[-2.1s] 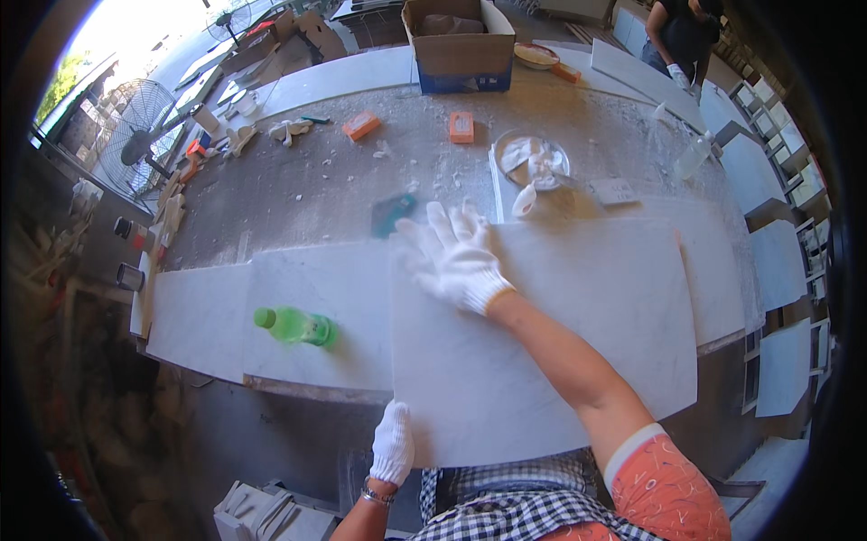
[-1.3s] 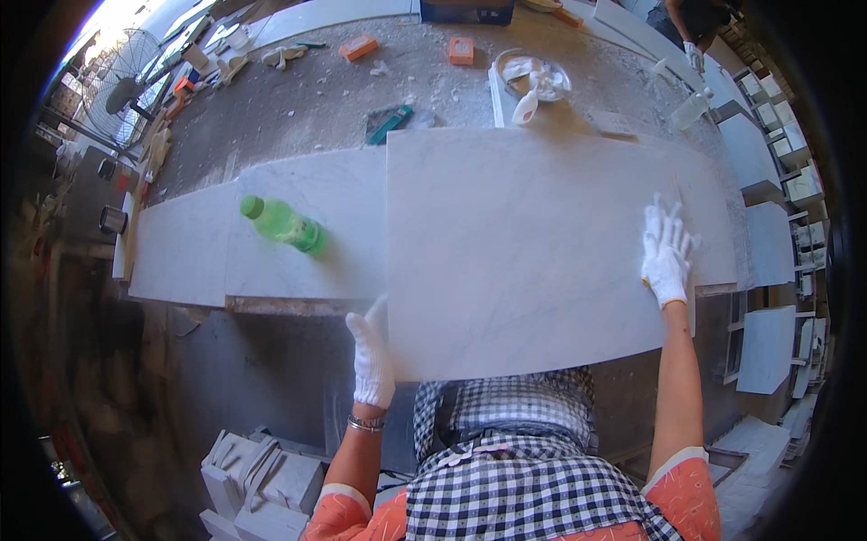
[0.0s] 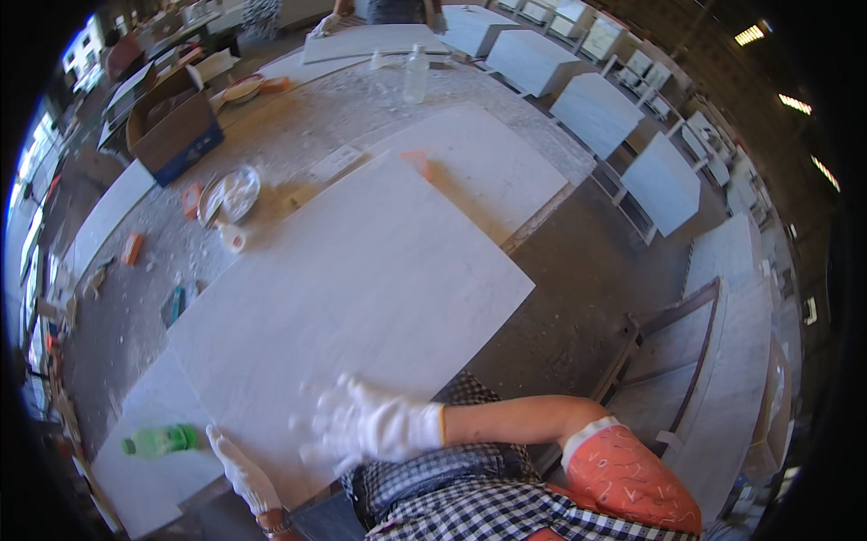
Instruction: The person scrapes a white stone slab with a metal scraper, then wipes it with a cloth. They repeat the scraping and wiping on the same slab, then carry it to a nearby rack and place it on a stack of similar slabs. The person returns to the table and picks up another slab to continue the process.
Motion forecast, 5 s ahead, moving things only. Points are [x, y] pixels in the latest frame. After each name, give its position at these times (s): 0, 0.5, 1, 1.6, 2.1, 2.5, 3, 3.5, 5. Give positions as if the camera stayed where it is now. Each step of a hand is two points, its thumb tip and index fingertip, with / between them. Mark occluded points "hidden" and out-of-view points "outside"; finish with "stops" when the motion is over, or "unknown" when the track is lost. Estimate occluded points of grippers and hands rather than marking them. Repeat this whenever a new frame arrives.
small white glue bottle: [232, 237] [232, 237] [232, 237] [232, 237] [226, 243] [197, 364] [183, 376] [189, 365] [200, 325]
white glove-like wiping cloth: [320, 413] [522, 164] [459, 175] stops
left hand: [219, 442]/[212, 429] [234, 435]/[216, 427] [237, 430]/[253, 441] [252, 364]/[210, 336] [246, 243]/[237, 236] [213, 364]/[203, 354] [186, 373]/[183, 365] [206, 363]/[200, 357] [291, 370]/[278, 356]
right hand: [351, 460]/[312, 451] [508, 183]/[523, 162] [444, 218]/[461, 202] [366, 287]/[373, 244] [349, 278]/[354, 239] [351, 223]/[377, 189] [257, 435]/[228, 383] [399, 196]/[433, 170] [303, 340]/[295, 311]

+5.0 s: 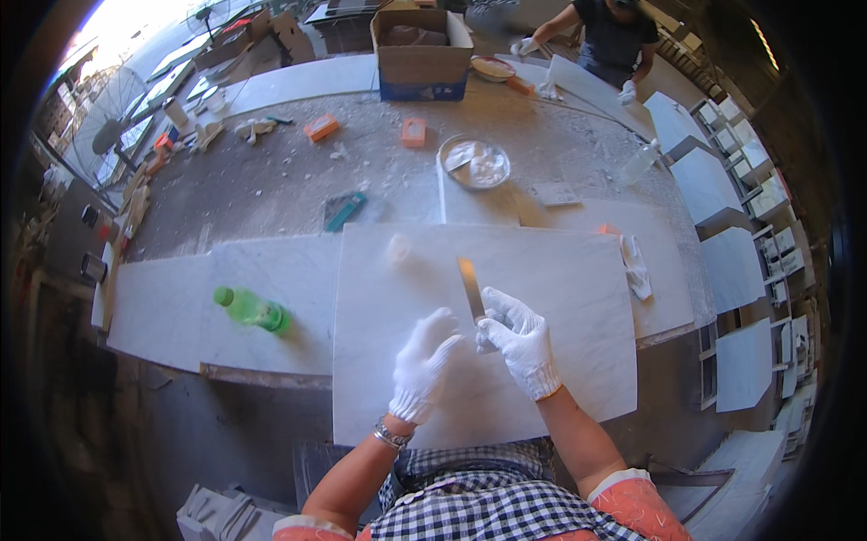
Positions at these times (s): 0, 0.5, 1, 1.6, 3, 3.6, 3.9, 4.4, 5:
thin metal scraper blade: [471, 289] [465, 353] [464, 340] [441, 334] [450, 356] [489, 377] [491, 377] [485, 368] [487, 365]
thin metal scraper blade: [459, 160] [459, 160] [459, 160] [459, 160] [471, 351] [516, 348] [514, 333] [494, 345] [484, 354]
left hand: [455, 338]/[444, 318] [441, 328]/[445, 329] [470, 356]/[472, 359] [450, 341]/[458, 342] [467, 370]/[470, 369] [491, 388]/[466, 340] [488, 398]/[480, 381] [481, 388]/[477, 393] [479, 391]/[477, 390]
right hand: [483, 321]/[485, 294] [483, 375]/[482, 338] [482, 369]/[488, 331] [475, 299]/[479, 266] [473, 384]/[475, 346] [507, 363]/[501, 357] [507, 357]/[502, 352] [512, 365]/[505, 350] [505, 383]/[499, 368]

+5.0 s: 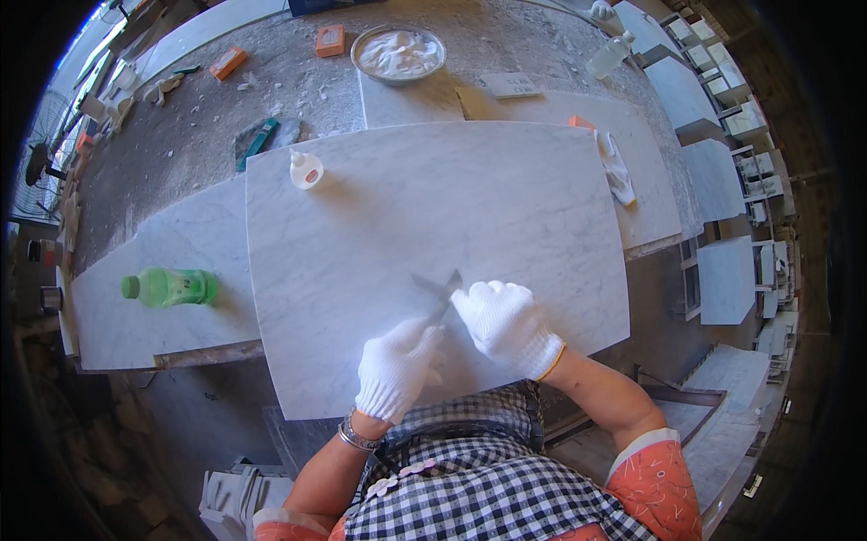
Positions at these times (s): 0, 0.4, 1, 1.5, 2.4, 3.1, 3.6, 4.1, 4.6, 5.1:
thin metal scraper blade: [435, 288] [431, 299] [435, 289] [447, 274] [420, 321] [451, 278] [462, 279] [436, 320] [442, 308] [452, 282]
right hand: [470, 317]/[459, 300] [468, 320]/[458, 306] [468, 316]/[455, 299] [471, 312]/[464, 300] [465, 324]/[454, 311] [471, 289]/[464, 279] [479, 294]/[475, 281] [468, 324]/[460, 312] [473, 312]/[465, 304] [477, 301]/[477, 300]

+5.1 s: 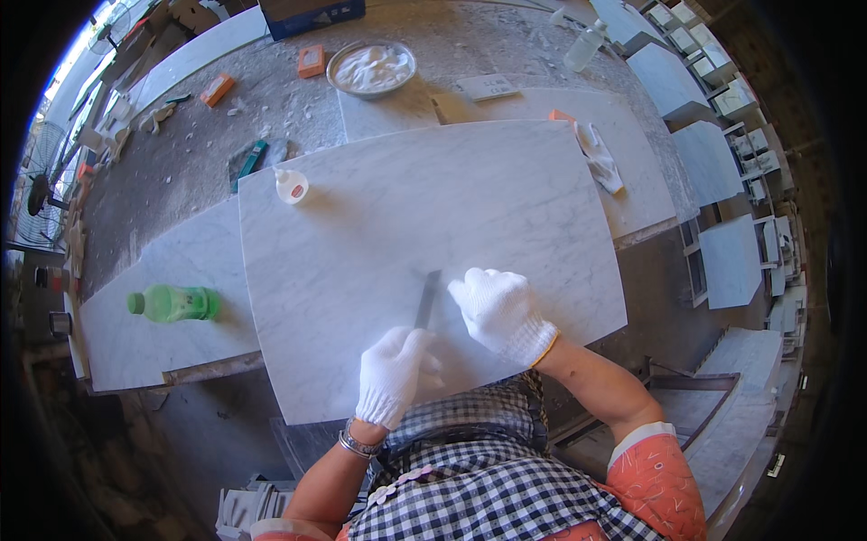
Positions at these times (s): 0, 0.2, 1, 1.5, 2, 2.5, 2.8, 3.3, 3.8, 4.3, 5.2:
small white glue bottle: [291, 187] [291, 187] [291, 187] [291, 187] [291, 187] [291, 187] [287, 185] [290, 191] [286, 191] [309, 230] [377, 349]
thin metal scraper blade: [427, 300] [428, 300] [359, 100] hidden hidden hidden hidden hidden hidden hidden hidden
thin metal scraper blade: [435, 280] [442, 278] [485, 238] [499, 216] [446, 262] [490, 232] [421, 141] [397, 96] [404, 101] [445, 221] [453, 292]
left hand: [426, 333]/[432, 340] [426, 335]/[432, 341] [374, 121]/[378, 125] [414, 187]/[430, 195] [446, 261]/[454, 269] [303, 223]/[268, 200] [314, 194]/[292, 172] [310, 197]/[299, 187] [309, 196]/[296, 183] [331, 241]/[321, 221] [385, 363]/[368, 338]
right hand: [466, 298]/[466, 297] [466, 296]/[463, 291] [496, 263]/[500, 256] [502, 256]/[503, 235] [466, 300]/[467, 258] [482, 252]/[476, 247] [439, 162]/[436, 152] [409, 108]/[408, 98] [417, 110]/[415, 102] [469, 238]/[464, 220] [472, 325]/[472, 297]

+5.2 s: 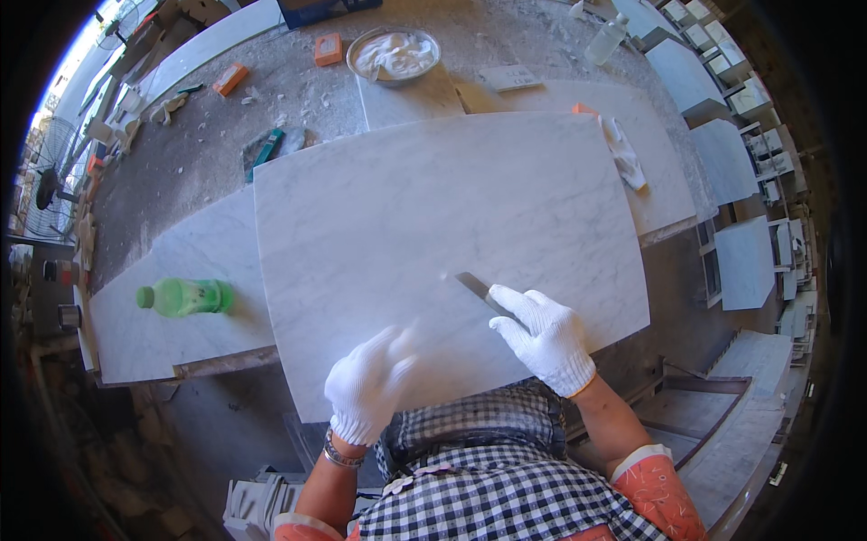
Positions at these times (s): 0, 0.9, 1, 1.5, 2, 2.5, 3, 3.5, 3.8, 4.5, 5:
small white glue bottle: [400, 346] [408, 330] [409, 330] [415, 325] [417, 325] [419, 320] [423, 313] [426, 306] [427, 305] [429, 304] [342, 305]
thin metal scraper blade: [478, 288] [463, 299] [461, 301] [463, 293] [461, 300] [462, 287] [477, 285] [497, 267] stops
left hand: [405, 360]/[389, 334] [412, 348]/[394, 329] [414, 348]/[396, 329] [418, 343]/[400, 327] [420, 341]/[402, 328] [421, 334]/[402, 324] [425, 327]/[405, 330] [428, 324]/[403, 318] [427, 325]/[404, 317] [431, 320]/[406, 317] [357, 321]/[338, 293]
right hand: [497, 322]/[497, 293] [488, 331]/[478, 308] [489, 334]/[479, 310] [489, 327]/[480, 303] [488, 334]/[479, 311] [488, 327]/[478, 303] [497, 323]/[493, 297] [511, 306]/[514, 279] stops

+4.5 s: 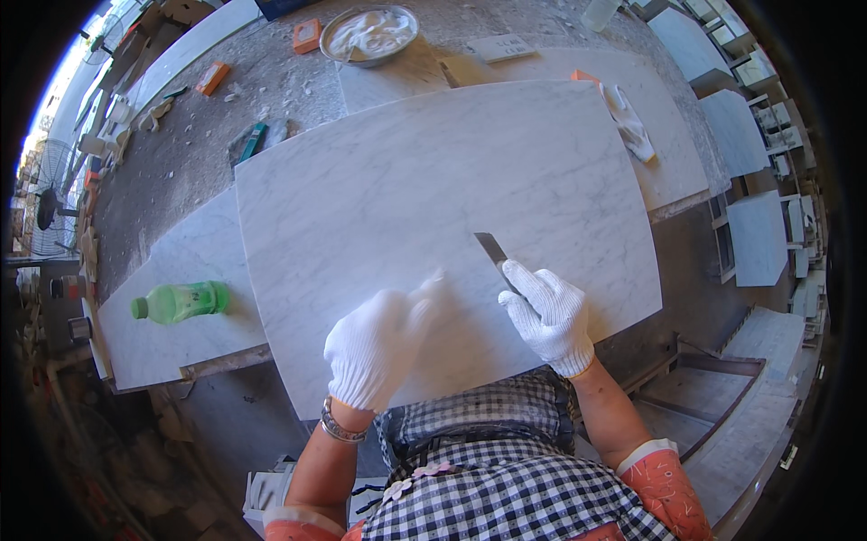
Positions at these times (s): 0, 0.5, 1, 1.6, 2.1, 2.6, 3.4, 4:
small white glue bottle: [419, 296] [331, 302] [330, 306] [340, 309] [338, 306] [344, 323] [379, 321] [379, 319]
thin metal scraper blade: [493, 252] [497, 251] [433, 127] [395, 63] [409, 75] [437, 265] [417, 283] [417, 292]
left hand: [425, 311]/[399, 308] [349, 315]/[327, 288] [341, 311]/[323, 290] [354, 313]/[334, 298] [349, 311]/[330, 293] [356, 327]/[337, 307] [379, 342]/[360, 324] [382, 336]/[363, 322]
right hand: [508, 293]/[512, 264] [512, 290]/[514, 263] [457, 163]/[456, 132] [405, 84]/[408, 65] [426, 103]/[427, 77] [469, 299]/[461, 267] [446, 324]/[438, 293] [445, 328]/[437, 297]

